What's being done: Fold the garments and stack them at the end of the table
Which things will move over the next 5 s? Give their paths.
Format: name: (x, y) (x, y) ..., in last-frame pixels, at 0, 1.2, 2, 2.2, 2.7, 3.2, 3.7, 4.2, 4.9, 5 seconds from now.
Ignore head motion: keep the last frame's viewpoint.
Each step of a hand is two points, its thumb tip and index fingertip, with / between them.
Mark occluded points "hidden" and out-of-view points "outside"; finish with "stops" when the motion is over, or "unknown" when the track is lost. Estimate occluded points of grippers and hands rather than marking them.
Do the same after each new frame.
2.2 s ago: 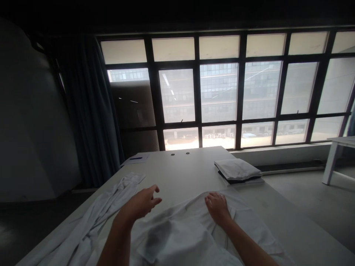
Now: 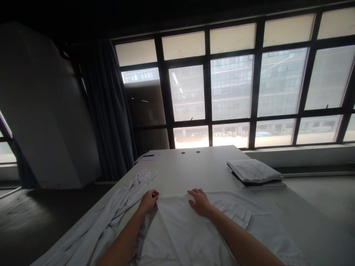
white long-sleeved shirt: (200, 228) (203, 227) (205, 221) (205, 222) (202, 224) (203, 225) (205, 224) stops
left hand: (157, 197)/(159, 195) (174, 202)/(171, 191) (172, 198)/(175, 194) (184, 207)/(184, 196) (180, 201)/(179, 192) (174, 199)/(171, 191) (174, 208)/(168, 199) (172, 199)/(169, 202) (162, 200)/(159, 204) (157, 202)/(154, 208)
right hand: (191, 202)/(188, 192) (227, 216)/(227, 204) (229, 200)/(224, 195) (212, 217)/(209, 216) (223, 216)/(211, 205) (232, 234)/(238, 228) (257, 244)/(259, 234) (270, 237)/(274, 242) (266, 234)/(263, 232) (266, 233)/(263, 232)

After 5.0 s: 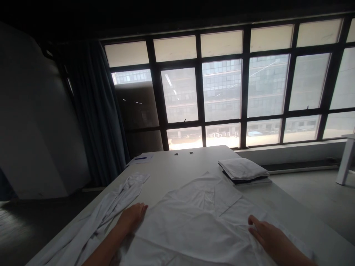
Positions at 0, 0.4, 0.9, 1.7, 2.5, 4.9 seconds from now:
white long-sleeved shirt: (197, 224) (198, 224) (197, 224) (197, 224) (193, 217) (187, 207)
left hand: (147, 206)/(144, 212) (143, 207)/(140, 214) (140, 211)/(137, 213) (156, 243)/(154, 222) (160, 228)/(163, 199) (129, 222)/(132, 225)
right hand: (251, 228)/(249, 226) (249, 227)/(247, 226) (232, 254)/(223, 227) unknown

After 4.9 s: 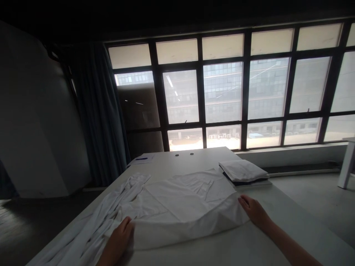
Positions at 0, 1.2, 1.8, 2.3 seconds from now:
left hand: (131, 221)/(134, 225) (129, 225)/(127, 233) (169, 211)/(169, 215) (173, 211)/(171, 217)
right hand: (239, 199)/(239, 203) (242, 204)/(244, 207) stops

